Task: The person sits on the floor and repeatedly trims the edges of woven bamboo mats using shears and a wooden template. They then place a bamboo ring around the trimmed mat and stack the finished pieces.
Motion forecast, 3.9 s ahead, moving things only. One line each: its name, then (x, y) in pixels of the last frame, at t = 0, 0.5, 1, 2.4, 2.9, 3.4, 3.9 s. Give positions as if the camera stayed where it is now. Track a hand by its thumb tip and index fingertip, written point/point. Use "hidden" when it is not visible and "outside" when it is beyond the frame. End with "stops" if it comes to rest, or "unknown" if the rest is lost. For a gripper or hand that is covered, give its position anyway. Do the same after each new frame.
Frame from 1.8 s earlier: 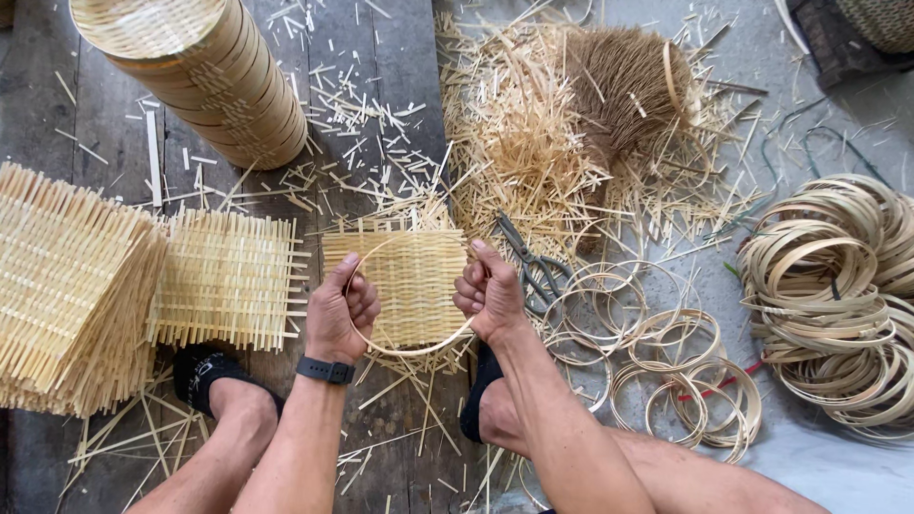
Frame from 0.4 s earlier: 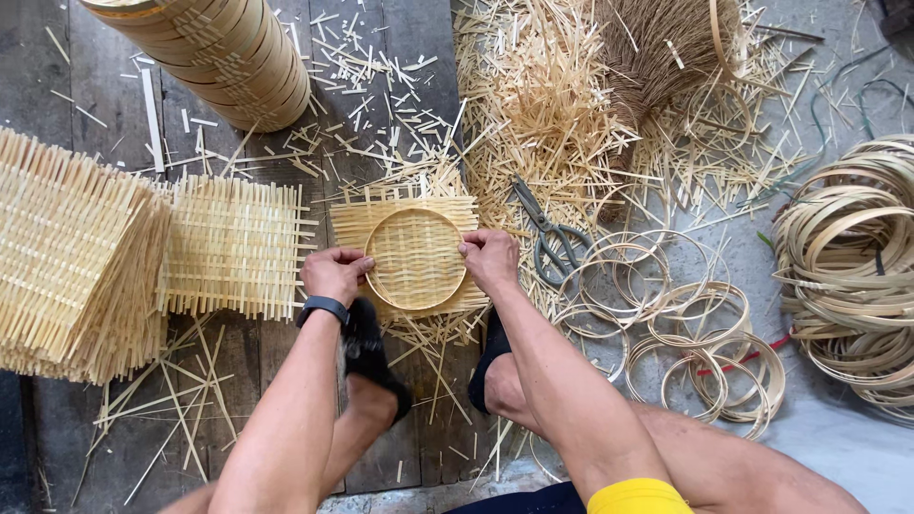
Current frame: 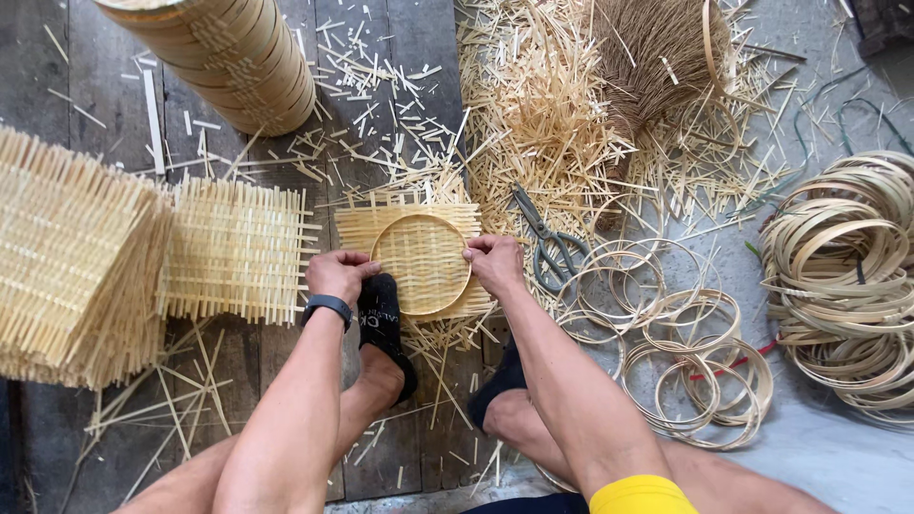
thin bamboo ring: (421, 264) (417, 265) (424, 250) (423, 259) (427, 256) (431, 252) (424, 244)
woven bamboo mat: (416, 263) (416, 263) (420, 245) (425, 257) (439, 259) (431, 247) (423, 239)
round wooden template with block handle: hidden hidden hidden hidden (444, 258) (434, 251) (428, 245)
left hand: (376, 266)/(365, 261) (375, 263)/(365, 260) (414, 207)/(415, 202) (444, 235)/(426, 215) (421, 311)/(427, 288) (455, 270)/(420, 215) (449, 265)/(415, 211)
right hand: (466, 252)/(469, 245) (454, 254)/(463, 239) (408, 280)/(398, 239) (486, 173)/(481, 194) (559, 275)/(567, 265) (556, 265)/(576, 247) (543, 280)/(554, 277)

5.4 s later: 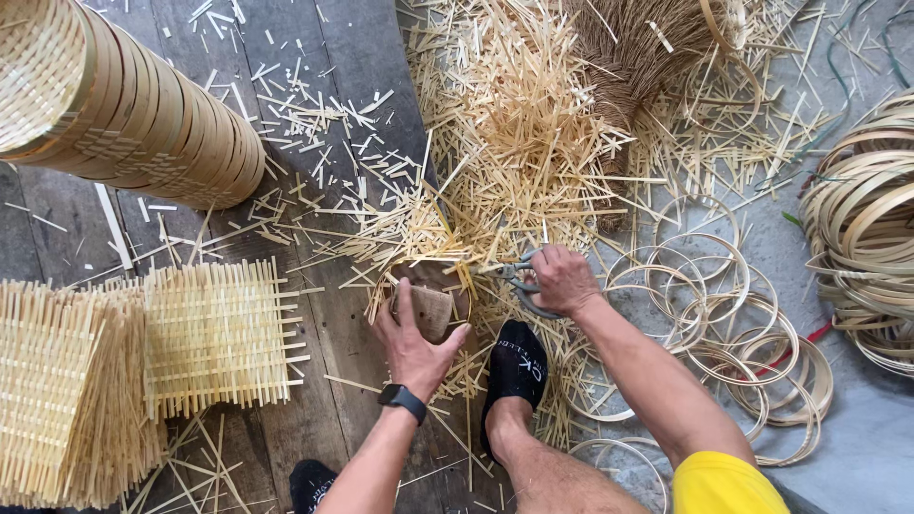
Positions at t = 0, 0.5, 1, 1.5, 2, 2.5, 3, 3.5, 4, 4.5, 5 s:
woven bamboo mat: (423, 304) (426, 301) (425, 302) (430, 300) (430, 310) (423, 304) (421, 309) (423, 304) (424, 309) (447, 305) (440, 306)
round wooden template with block handle: (426, 307) (432, 306) (426, 304) (436, 302) (434, 308) (426, 304) (423, 310) (425, 305) (425, 312) (449, 308) (441, 309)
metal shears: (517, 274) (507, 269) (495, 265) (492, 265) (482, 265) (476, 266) (476, 269) (489, 270) (551, 235) (544, 233) (544, 233)
left hand: (460, 335)/(411, 277) (441, 347)/(433, 277) (454, 319)/(393, 284) (442, 331)/(421, 271) (425, 339)/(438, 280) (442, 327)/(409, 273) (428, 353)/(435, 286) (439, 348)/(449, 292) (387, 279)/(381, 276) (429, 270)/(416, 262) (398, 319)/(394, 314)
right hand: (525, 275)/(538, 267) (526, 272)/(537, 260) (516, 274)/(531, 259) (512, 277)/(534, 250) (510, 273)/(525, 253) (501, 273)/(520, 257) (506, 277)/(520, 259) (509, 283)/(528, 263) (543, 270)/(567, 246) (478, 273)/(480, 274) (482, 309)/(484, 315)

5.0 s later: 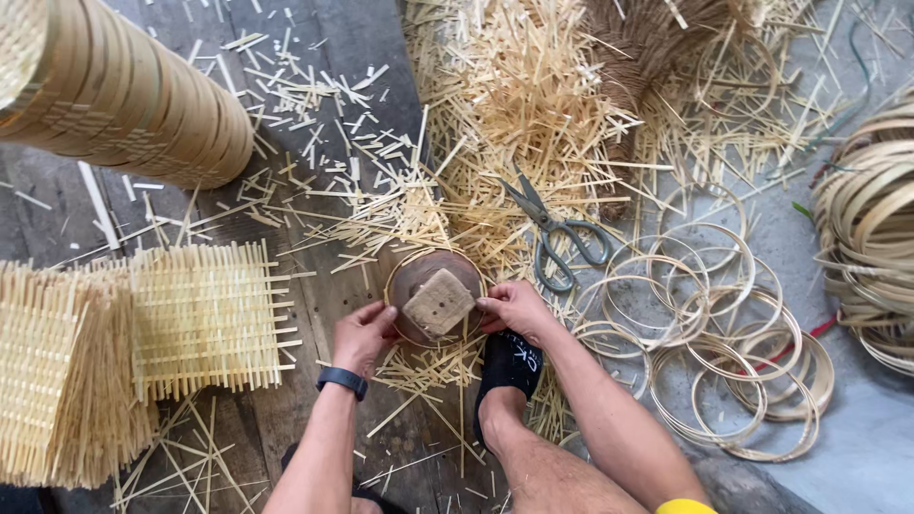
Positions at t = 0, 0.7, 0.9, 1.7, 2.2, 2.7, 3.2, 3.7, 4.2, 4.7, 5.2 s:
thin bamboo ring: (436, 297) (421, 291) (419, 289) (386, 301) (359, 292) (227, 124) outside outside hidden hidden hidden
woven bamboo mat: (436, 297) (421, 291) (419, 289) (386, 301) (359, 292) (227, 124) outside outside (62, 46) outside outside
round wooden template with block handle: (437, 300) (421, 289) (420, 287) (463, 318) (469, 323) (472, 318) (470, 315) (465, 310) (353, 126) (264, 36) (262, 38)
tall stack of round bamboo trays: (117, 94) (117, 94) (117, 94) (117, 94) (117, 94) (117, 94) (117, 94) (117, 94) (116, 81) (7, 14) outside
left hand: (392, 308)/(389, 303) (399, 322)/(405, 318) (396, 317)/(402, 315) (334, 285)/(352, 310) (380, 307)/(357, 286) (223, 226)/(251, 206) outside/(3, 82) (80, 143)/outside (270, 147)/(160, 159) (188, 76)/(93, 117) (33, 9)/outside
right hand: (479, 301)/(480, 306) (462, 307)/(465, 311) (459, 304)/(462, 309) (488, 324)/(467, 284) (498, 326)/(479, 291) (500, 317)/(473, 293) (498, 316)/(474, 290) (467, 321)/(481, 261) (357, 153)/(348, 72) (247, 58)/outside (253, 65)/(250, 0)

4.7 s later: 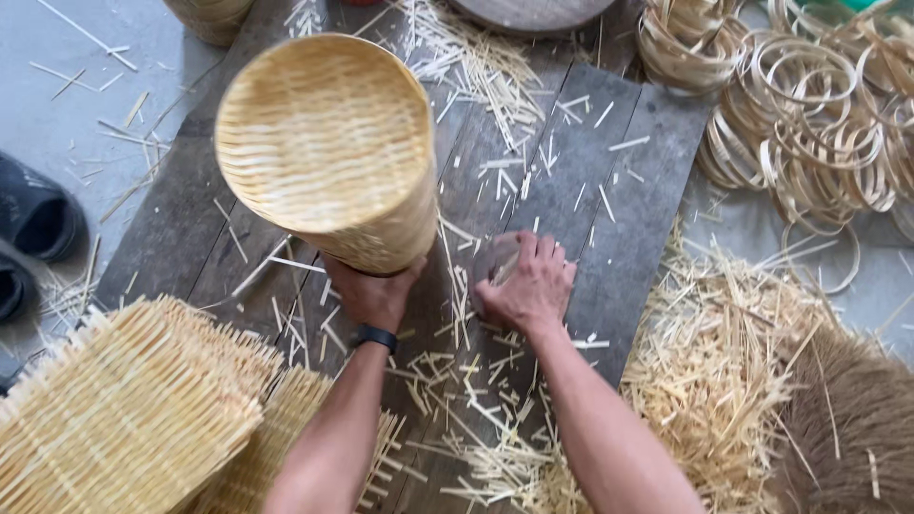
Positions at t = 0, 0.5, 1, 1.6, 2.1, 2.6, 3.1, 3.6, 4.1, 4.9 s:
woven bamboo mat: (324, 133) outside hidden hidden hidden hidden hidden hidden hidden hidden
round wooden template with block handle: (510, 277) (508, 279) (513, 286) (514, 263) outside outside hidden hidden hidden hidden
tall stack of round bamboo trays: (343, 164) (233, 28) (237, 22) (273, 48) hidden hidden hidden hidden hidden hidden
woven bamboo mat: (314, 450) (314, 450) (314, 450) (314, 450) (314, 450) (293, 472) outside outside outside outside
left hand: (425, 261)/(324, 238) (336, 126)/(231, 107) (326, 117)/(220, 92) (434, 267)/(404, 235) outside outside outside outside outside/(419, 501) outside
right hand: (484, 282)/(520, 240) (486, 291)/(518, 248) (493, 298)/(525, 257) (502, 275)/(530, 229) outside outside outside outside outside outside

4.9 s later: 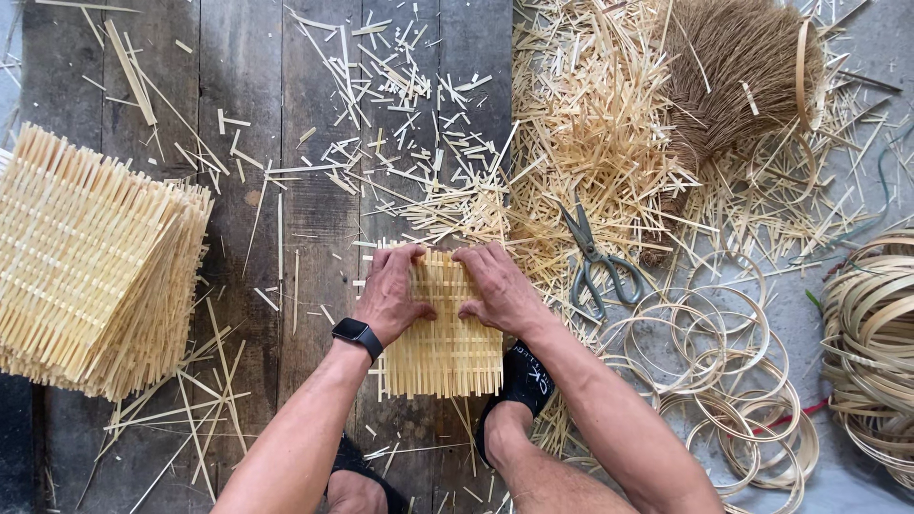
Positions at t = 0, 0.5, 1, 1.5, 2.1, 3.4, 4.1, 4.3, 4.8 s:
woven bamboo mat: (440, 323) (443, 319) (453, 307) (440, 300) (440, 292) (450, 293) (474, 294) stops
thin bamboo ring: hidden hidden hidden hidden hidden (683, 371) (661, 481) (529, 456) (520, 443)
left hand: (435, 318)/(420, 247) (438, 312)/(425, 243) (407, 299)/(360, 282) (394, 305)/(381, 288) (428, 331)/(441, 273) (462, 348)/(467, 291) (587, 368)/(609, 355) (483, 314)/(508, 355) (472, 308)/(484, 356)
right hand: (458, 318)/(457, 251) (462, 313)/(454, 248) (502, 302)/(519, 276) (495, 305)/(498, 294) (491, 301)/(495, 291) (724, 384)/(731, 388) (678, 436)/(701, 401) (536, 397)/(534, 376) (489, 380)/(501, 364)

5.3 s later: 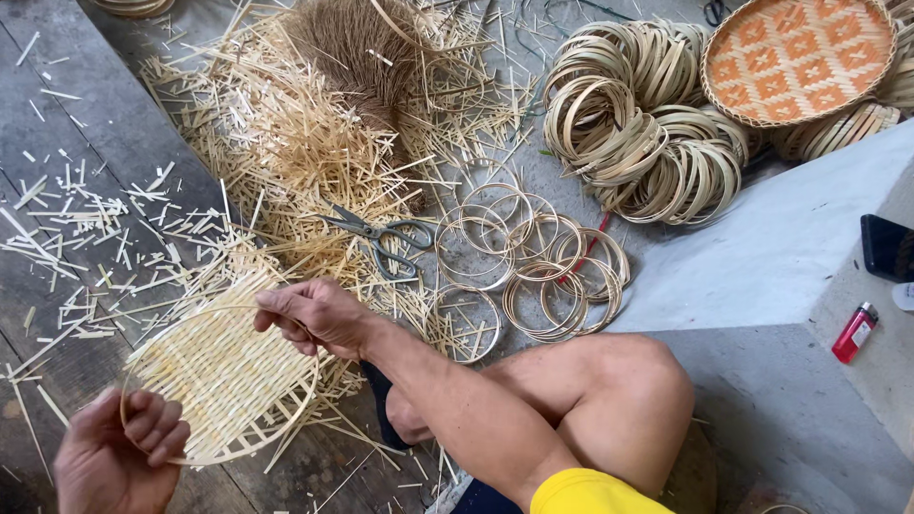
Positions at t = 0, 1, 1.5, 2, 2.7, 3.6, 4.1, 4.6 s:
woven bamboo mat: (228, 371) (228, 371) (228, 371) (228, 371) (228, 371) (228, 371) (235, 350) (236, 363)
thin bamboo ring: (220, 383) (240, 379) (240, 369) (242, 372) (245, 371) (234, 371) (239, 358) (238, 363)
left hand: (104, 390)/(127, 412) (154, 368)/(172, 384) (147, 371)/(177, 376) (187, 400)/(178, 394) (201, 409)/(185, 401) (178, 395)/(171, 397) (202, 323)/(201, 319) (199, 323)/(204, 325)
right hand: (266, 298)/(265, 330) (273, 299)/(273, 330) (275, 297)/(275, 320) (282, 330)/(281, 321) (271, 327)/(277, 323) (268, 327)/(275, 323) (232, 404)/(186, 366) (208, 317)/(226, 315)

